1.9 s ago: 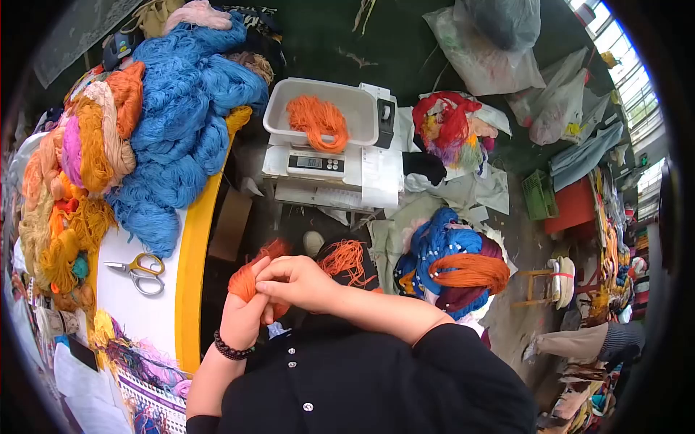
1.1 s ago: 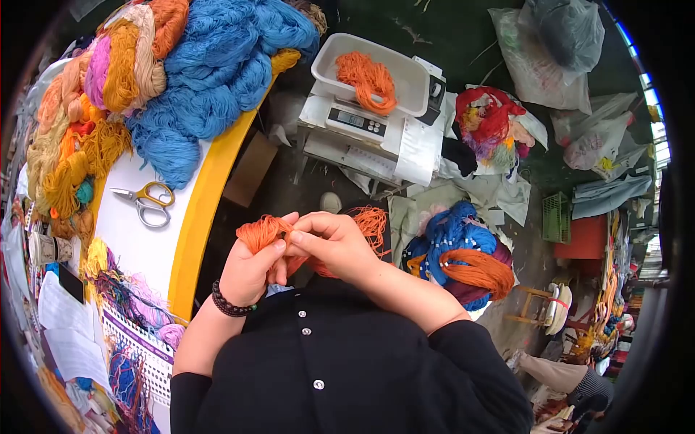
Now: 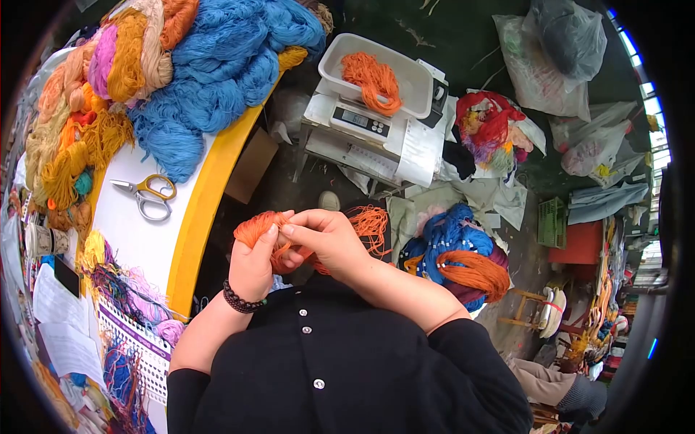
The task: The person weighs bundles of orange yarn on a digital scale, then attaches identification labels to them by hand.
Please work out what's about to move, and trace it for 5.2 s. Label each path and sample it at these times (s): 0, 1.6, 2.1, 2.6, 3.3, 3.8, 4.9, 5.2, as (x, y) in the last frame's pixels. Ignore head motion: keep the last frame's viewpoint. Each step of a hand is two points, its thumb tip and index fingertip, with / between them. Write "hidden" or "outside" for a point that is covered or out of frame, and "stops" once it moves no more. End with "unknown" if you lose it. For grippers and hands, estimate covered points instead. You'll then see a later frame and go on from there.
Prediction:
orange yarn bundle: (262, 230) hidden hidden hidden (254, 252) stops
small white label: hidden hidden hidden hidden hidden hidden (451, 114) (368, 72)

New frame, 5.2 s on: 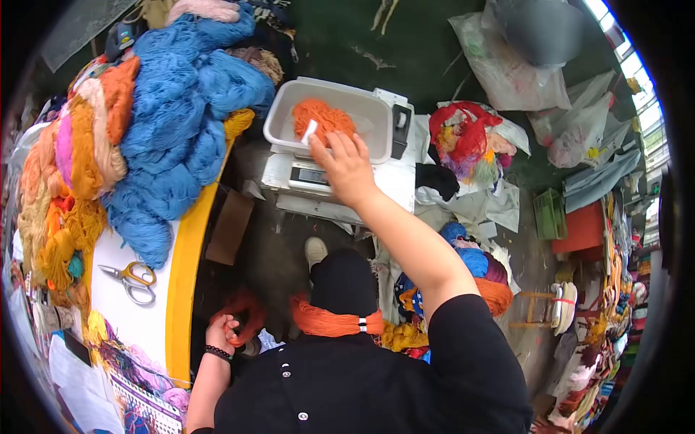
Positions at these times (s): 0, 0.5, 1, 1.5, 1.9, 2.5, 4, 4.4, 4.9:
orange yarn bundle: (320, 119) (413, 141) (264, 287) (249, 327) (254, 326) (301, 308) (251, 378) (258, 380) (259, 367)
orange yarn bundle: (243, 315) (223, 318) (197, 360) (199, 374) (200, 377) (201, 399) (207, 406) (206, 408) (207, 422)
small white label: (309, 131) (532, 37) (203, 319) (201, 343) (207, 345) (248, 313) (251, 406) outside (248, 404)
left hand: (222, 316)/(228, 318) (209, 305)/(219, 303) (213, 370)/(217, 340) (219, 385)/(221, 353) (218, 383)/(224, 358) (158, 388)/(165, 368) (242, 413)/(246, 421) (242, 413)/(249, 419) (241, 412)/(244, 410)
right hand: (328, 170)/(317, 138) (512, 206)/(523, 67) (222, 362)/(212, 316) (219, 386)/(211, 336) (223, 390)/(217, 337) (282, 374)/(264, 308) (256, 412)/(240, 393) (277, 418)/(255, 422) (254, 409)/(245, 399)

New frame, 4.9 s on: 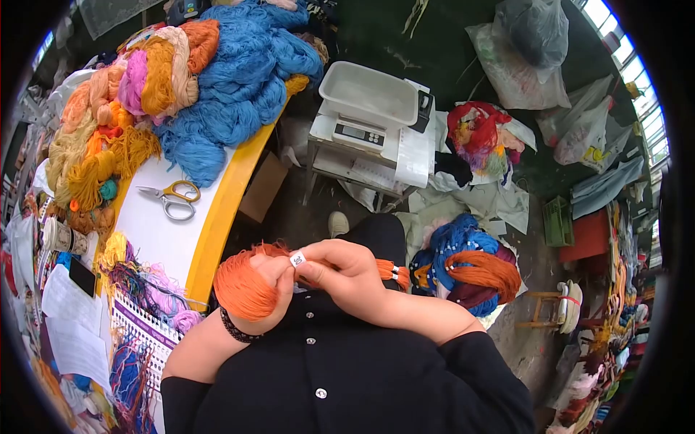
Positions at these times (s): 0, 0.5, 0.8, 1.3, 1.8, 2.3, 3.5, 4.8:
orange yarn bundle: (295, 271) (305, 277) (316, 258) (303, 244) (318, 234) (314, 214) (315, 212) (298, 236)
orange yarn bundle: (243, 284) (258, 260) (253, 270) (256, 249) (274, 229) (276, 213) (280, 212) (246, 239)
small white label: (298, 259) (306, 255) (306, 253) (305, 243) (302, 238) (295, 220) (297, 216) (290, 236)
left hand: (289, 267)/(291, 267) (296, 264)/(299, 273) (296, 263)/(296, 261) (299, 247)/(298, 247) (294, 238)/(295, 240) (287, 219)/(288, 222) (288, 215)/(289, 218) (278, 238)/(283, 242)
right hand: (302, 269)/(294, 256) (313, 258)/(308, 255) (310, 254)/(306, 251) (308, 245)/(306, 244) (392, 151)/(389, 156) (424, 116)/(429, 120) (422, 130)/(425, 133) (294, 245)/(296, 189)

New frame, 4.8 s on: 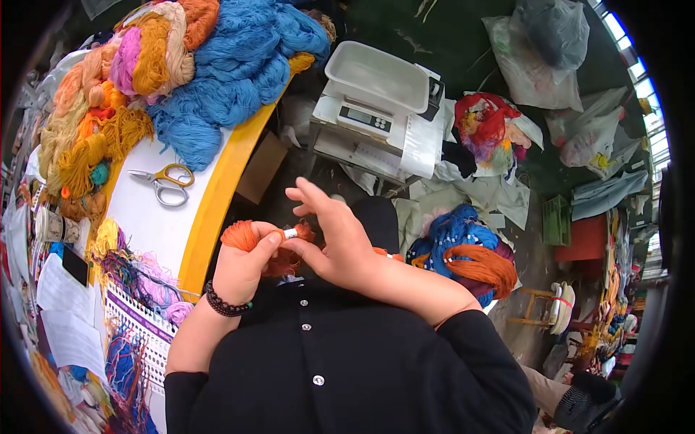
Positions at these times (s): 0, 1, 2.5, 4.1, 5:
orange yarn bundle: (299, 233) (306, 256) (362, 273) (338, 259) (338, 259)
orange yarn bundle: (241, 235) (242, 249) (261, 239) (430, 5) (371, 76)
small white label: (290, 233) (298, 257) (400, 299) (367, 276) hidden
left hand: (276, 235)/(281, 239) (283, 254)/(285, 255) (222, 196)/(240, 189) (275, 260)/(286, 254) (269, 244)/(271, 244)
right hand: (294, 244)/(299, 184) (307, 269)/(312, 275) (403, 308)/(401, 297) unknown

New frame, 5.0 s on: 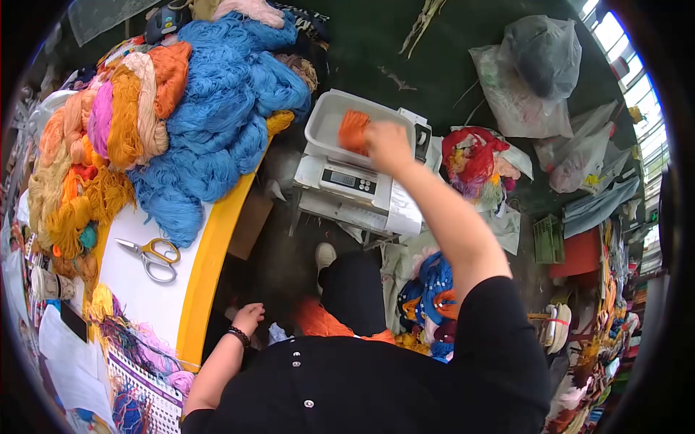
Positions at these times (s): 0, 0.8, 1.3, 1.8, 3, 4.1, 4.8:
orange yarn bundle: (323, 319) (334, 335) (337, 336) (333, 334) (164, 254) (182, 253) hidden
orange yarn bundle with white bands: (337, 330) (339, 332) (343, 335) (335, 332) (173, 221) (198, 216) hidden
small white label: hidden (355, 348) (357, 348) (360, 342) (122, 241) hidden hidden
left hand: (260, 307)/(262, 305) (251, 315)/(255, 313) (253, 317)/(256, 314) (251, 319)/(255, 314) (151, 425)/(136, 420) (155, 393)/(134, 380) (377, 188)/(378, 170)
right hand: (368, 141)/(366, 134) (369, 359)/(370, 340) (364, 361)/(369, 344) (358, 352)/(361, 342) (173, 295)/(152, 273) (363, 292)/(381, 267) outside

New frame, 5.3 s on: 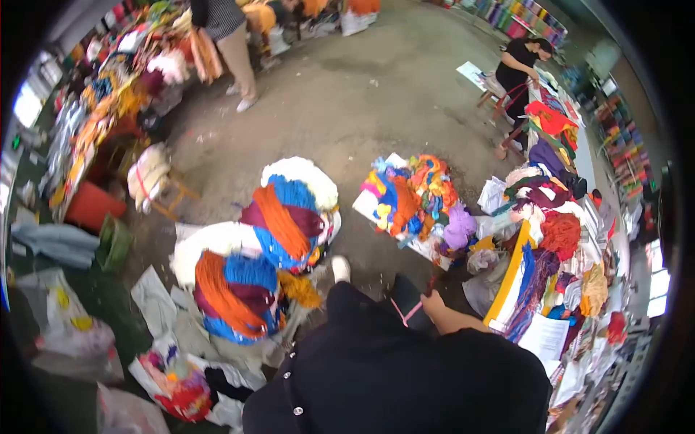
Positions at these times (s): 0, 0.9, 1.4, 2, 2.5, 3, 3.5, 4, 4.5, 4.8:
left hand: (273, 353)/(263, 348) (300, 153)/(296, 153) (302, 76)/(302, 77) (357, 50)/(355, 54) (365, 27)/(362, 30) (384, 23)/(382, 25) (376, 16)/(374, 18) (362, 2)/(361, 3) outside/(376, 2) outside
right hand: (421, 295)/(429, 293) (425, 139)/(422, 146) (438, 108)/(438, 114) (450, 66)/(450, 69) (447, 45)/(448, 49) (448, 29)/(448, 32) (432, 21)/(433, 23) (418, 12)/(419, 14) (408, 5)/(409, 5) outside

